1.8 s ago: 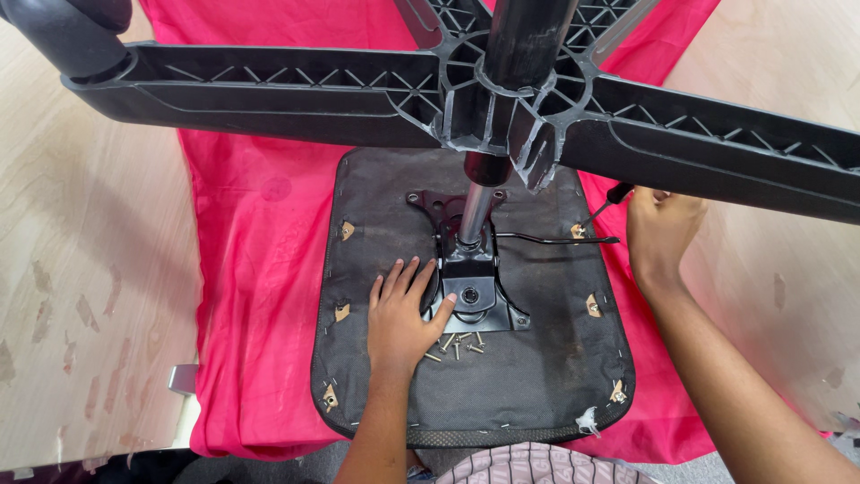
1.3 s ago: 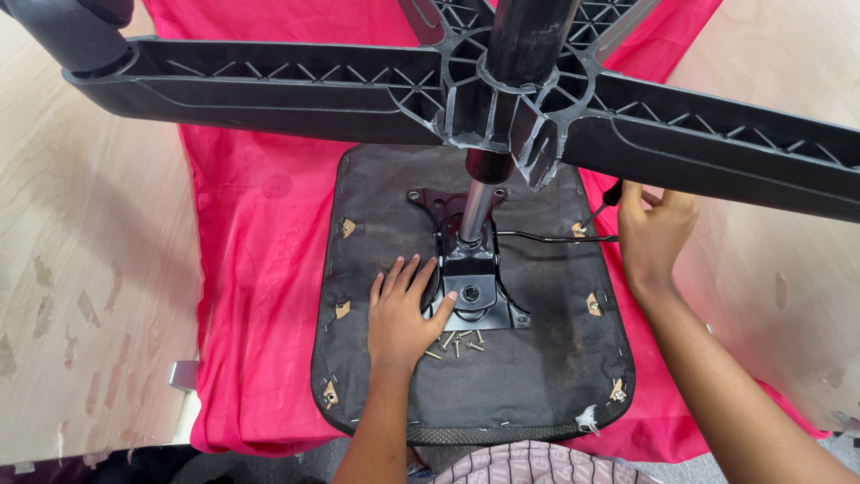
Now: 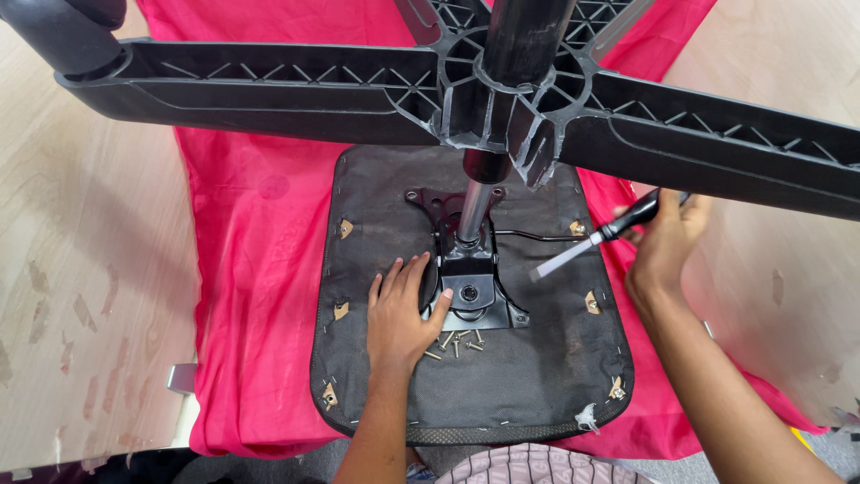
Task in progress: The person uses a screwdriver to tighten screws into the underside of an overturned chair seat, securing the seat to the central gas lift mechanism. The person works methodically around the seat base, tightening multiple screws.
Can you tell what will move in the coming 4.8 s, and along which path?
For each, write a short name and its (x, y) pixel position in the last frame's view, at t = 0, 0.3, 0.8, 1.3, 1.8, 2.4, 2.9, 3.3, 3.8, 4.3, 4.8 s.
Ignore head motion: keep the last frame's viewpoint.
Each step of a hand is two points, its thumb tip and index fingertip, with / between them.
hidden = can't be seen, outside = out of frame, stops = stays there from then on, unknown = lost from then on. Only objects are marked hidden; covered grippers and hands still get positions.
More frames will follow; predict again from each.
black-handled screwdriver: (615, 229) (598, 205) (608, 223) (617, 240) (625, 255) (626, 263) (514, 279) (492, 314) (488, 314) (491, 316) (496, 318)
small metal screw: (576, 226) (576, 226) hidden hidden hidden hidden hidden (469, 345) (465, 348) (471, 348) (472, 351)
right hand: (667, 182)/(673, 175) (578, 208)/(588, 211) (573, 222)/(604, 211) (571, 234)/(595, 220) (568, 230)/(593, 220) (576, 230)/(586, 218) (496, 315)/(497, 304) (471, 355)/(473, 337) (465, 363)/(468, 338) (471, 360)/(475, 343) (476, 349)/(468, 320)

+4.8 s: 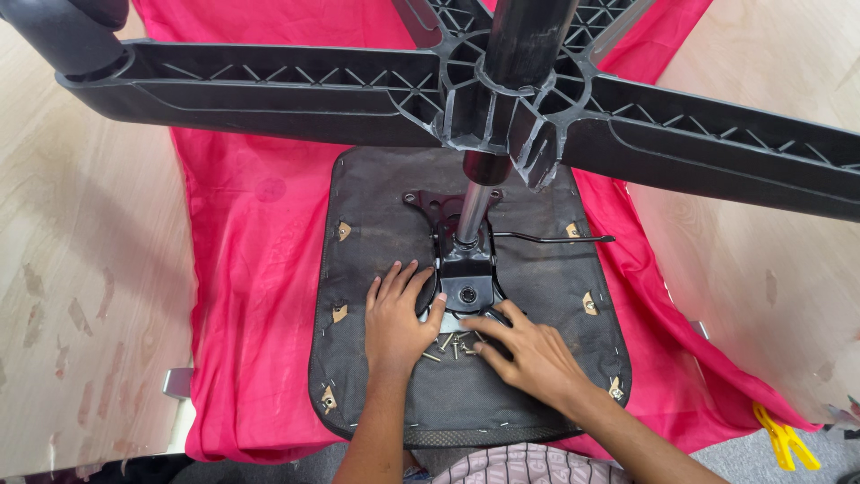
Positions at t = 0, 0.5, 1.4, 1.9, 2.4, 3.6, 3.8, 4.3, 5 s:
black-handled screwdriver: (496, 320) (577, 281) (639, 287) (644, 296) (647, 299) (635, 272) (635, 276) (636, 279) (625, 273)
right hand: (476, 351)/(468, 322) (563, 271)/(577, 237) (649, 270)/(688, 260) (659, 277)/(667, 280) (667, 278)/(674, 283) (643, 248)/(675, 220) (646, 247)/(674, 229) (648, 246)/(675, 242) (636, 250)/(655, 225)

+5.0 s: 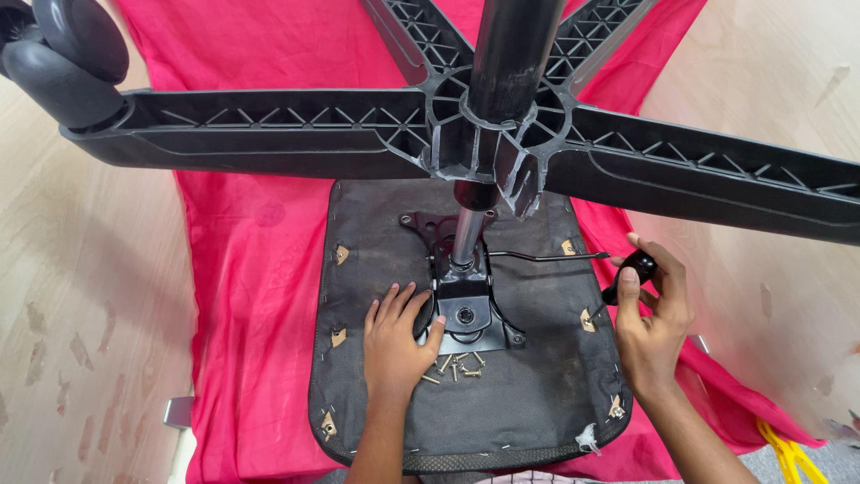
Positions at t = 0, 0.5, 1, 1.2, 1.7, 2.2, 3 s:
right hand: (625, 268)/(642, 242) (662, 267)/(672, 244) (656, 268)/(673, 247) (654, 261)/(669, 240) (642, 266)/(659, 241) (637, 269)/(650, 242) (654, 267)/(669, 242)

